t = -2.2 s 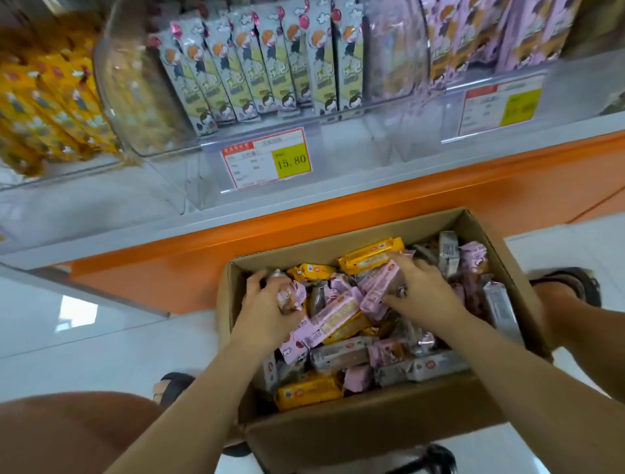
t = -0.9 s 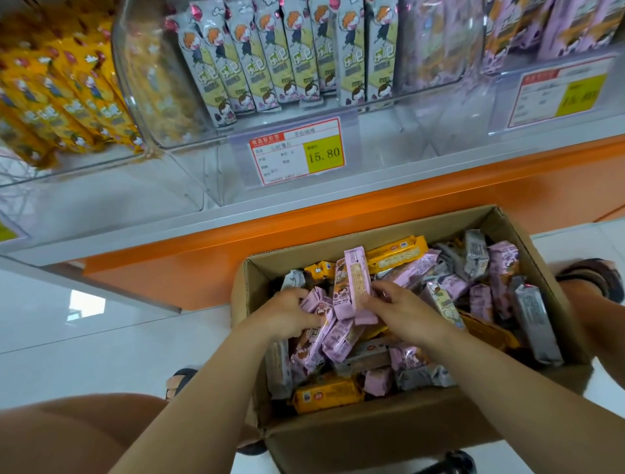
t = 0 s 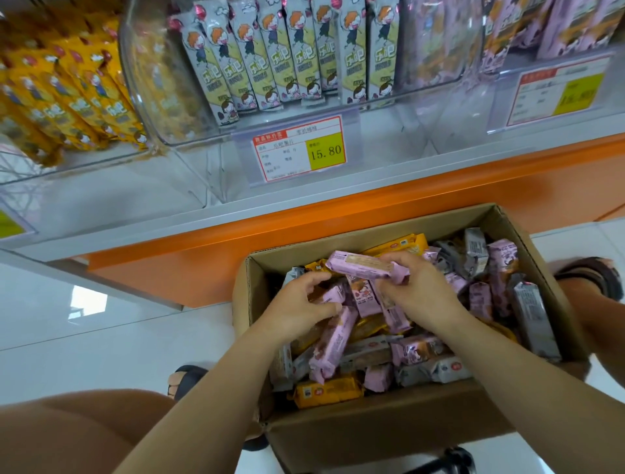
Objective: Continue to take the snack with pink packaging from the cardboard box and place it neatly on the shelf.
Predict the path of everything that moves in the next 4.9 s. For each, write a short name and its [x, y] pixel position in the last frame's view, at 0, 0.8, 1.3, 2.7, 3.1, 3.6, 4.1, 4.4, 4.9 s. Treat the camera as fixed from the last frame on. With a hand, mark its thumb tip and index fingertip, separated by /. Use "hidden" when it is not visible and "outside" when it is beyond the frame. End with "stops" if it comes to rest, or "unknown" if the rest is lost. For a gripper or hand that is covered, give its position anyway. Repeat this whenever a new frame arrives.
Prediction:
bunch of pink snack packs: [357, 293] [349, 293] [350, 292] [368, 339] hidden hidden outside outside outside
left hand: [341, 303]/[332, 268] [329, 342]/[324, 282] [348, 295]/[322, 277] [365, 321]/[335, 262] unknown
right hand: [378, 277]/[377, 255] [368, 314]/[361, 255] [377, 278]/[377, 274] [363, 314]/[373, 250] [556, 276]/[586, 40] outside [607, 14]/outside [614, 18]/outside outside

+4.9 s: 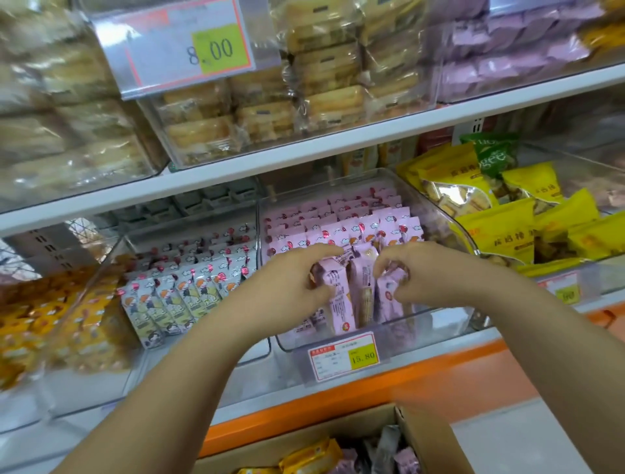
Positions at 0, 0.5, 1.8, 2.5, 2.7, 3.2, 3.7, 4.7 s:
bunch of pink snack packs: [359, 291] [362, 294] [336, 312] stops
pink snack pack: hidden [431, 281] [456, 236] [461, 240] [444, 239] [415, 222] [418, 243] [385, 237]
pink snack pack: hidden hidden hidden [386, 251] [368, 243] [366, 236] [388, 242] [362, 241]
left hand: [335, 282]/[349, 247] [331, 288]/[323, 261] [379, 277]/[389, 262] [385, 260]/[396, 237] [364, 250]/[371, 223] [364, 230]/[358, 230] [383, 255]/[368, 194] [367, 232]/[352, 217]
right hand: [389, 287]/[367, 270] [426, 271]/[426, 268] [473, 247]/[478, 236] [473, 244]/[478, 233] [458, 247]/[455, 230] [418, 250]/[435, 225] [410, 245]/[408, 206] [382, 226]/[373, 202]

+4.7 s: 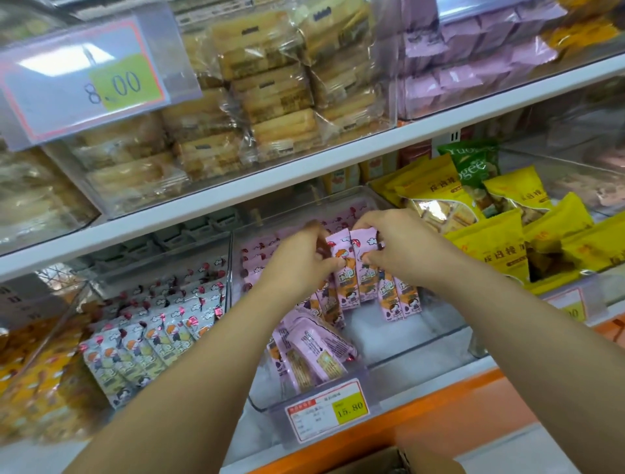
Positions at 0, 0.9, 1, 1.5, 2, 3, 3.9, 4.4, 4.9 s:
pink snack pack: hidden hidden hidden [365, 298] [423, 236] [373, 261] [441, 313] [432, 324] [440, 322]
pink snack pack: hidden hidden hidden [328, 319] [344, 258] [344, 271] [404, 304] [402, 308] [408, 301]
left hand: [347, 258]/[330, 243] [286, 316]/[310, 308] [282, 320]/[311, 305] [323, 301]/[323, 292] [318, 246]/[323, 247] [366, 266]/[350, 228] [410, 290]/[423, 266] [413, 310]/[423, 267] [429, 330]/[430, 310]
right hand: [362, 251]/[350, 225] [309, 340]/[315, 317] [297, 354]/[320, 324] [379, 301]/[360, 279] [435, 230]/[457, 225] [390, 288]/[372, 252] [437, 313]/[423, 289] [447, 336]/[465, 342] [449, 314]/[455, 323]

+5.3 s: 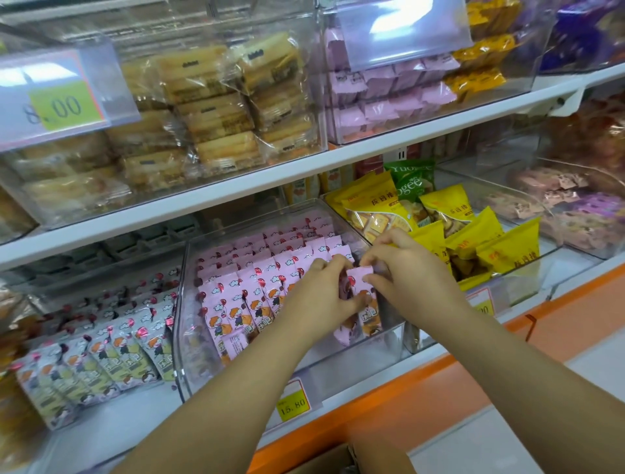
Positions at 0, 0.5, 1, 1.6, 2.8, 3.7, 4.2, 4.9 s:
pink snack pack: [345, 318] [343, 308] [345, 312] [339, 305] stops
pink snack pack: [235, 344] [235, 344] [235, 344] [235, 344] [297, 283] [320, 307] [320, 312] [322, 300]
left hand: [373, 294]/[354, 262] [353, 303]/[352, 270] [348, 284]/[344, 268] [295, 277]/[297, 257] [268, 302]/[272, 268] [326, 286]/[318, 257] [308, 313]/[311, 287] outside
right hand: [363, 273]/[360, 262] [360, 283]/[353, 257] [363, 279]/[357, 257] [329, 267]/[324, 251] [318, 298]/[300, 270] [368, 277]/[366, 263] [334, 312]/[331, 310] outside

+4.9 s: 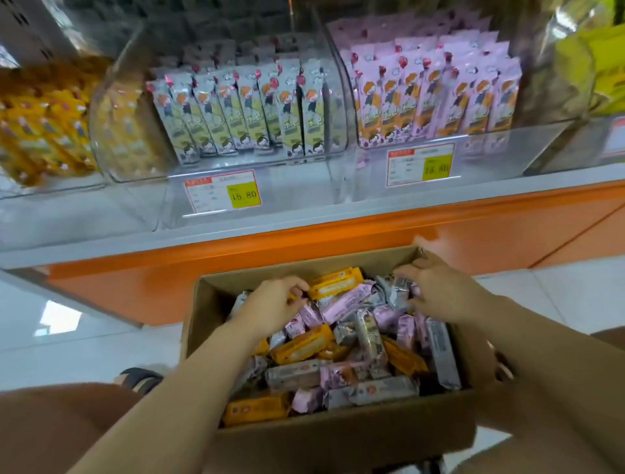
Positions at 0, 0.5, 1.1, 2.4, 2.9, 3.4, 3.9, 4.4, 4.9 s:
pink snack pack: [347, 302] [354, 297] [355, 301] [271, 314] [246, 315] [247, 326] [259, 310] [287, 262] outside
bunch of pink snack packs: hidden [422, 313] [415, 304] [300, 341] [296, 368] [301, 376] [310, 372] [338, 260] [519, 46]
left hand: [303, 299]/[308, 287] [343, 309]/[348, 292] [347, 318]/[340, 308] [287, 330]/[280, 321] [252, 325]/[247, 313] [253, 333]/[245, 320] [269, 320]/[259, 316] [297, 273]/[292, 254] [456, 39]/outside
right hand: [404, 298]/[391, 268] [420, 308]/[404, 281] [415, 303]/[411, 302] [284, 333]/[294, 297] [277, 361]/[269, 316] [289, 369]/[272, 340] [304, 365]/[288, 345] [331, 281]/[314, 239] [493, 82]/outside

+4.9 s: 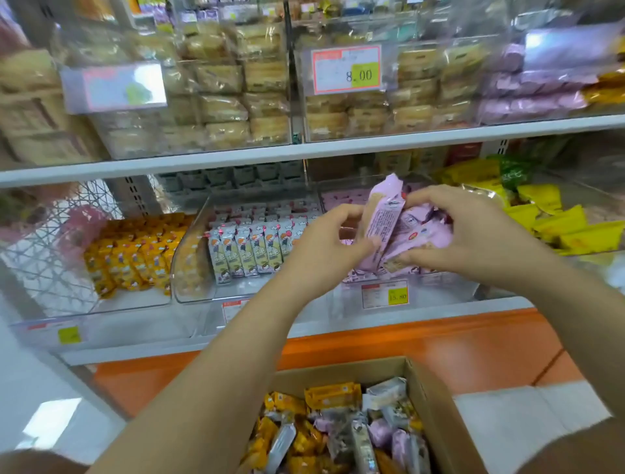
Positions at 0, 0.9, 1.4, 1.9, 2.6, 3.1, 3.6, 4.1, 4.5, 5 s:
pink snack pack: [380, 221] [409, 253] [393, 250] [393, 239] [379, 240] hidden hidden hidden hidden hidden
bunch of pink snack packs: [418, 237] [434, 253] [433, 260] [418, 247] [395, 248] [401, 256] [399, 257] [385, 255] stops
pink snack pack: hidden [440, 288] [440, 288] [440, 288] [440, 288] [440, 288] [428, 279] [425, 259] [421, 252] [418, 246]
left hand: [378, 239]/[379, 215] [404, 258]/[408, 243] [396, 249]/[389, 239] [390, 239]/[387, 229] [396, 242]/[383, 236] [397, 254]/[390, 240] [396, 256]/[391, 245] [378, 251]/[374, 237] [381, 248]/[375, 238] [385, 234]/[384, 217]
right hand: [399, 261]/[396, 207] [422, 234]/[415, 204] [436, 242]/[422, 222] [429, 222]/[430, 223] [415, 227]/[405, 205] [442, 261]/[444, 269] [436, 264]/[433, 266] [424, 254]/[418, 238] [423, 226]/[439, 230] [412, 218]/[426, 203]

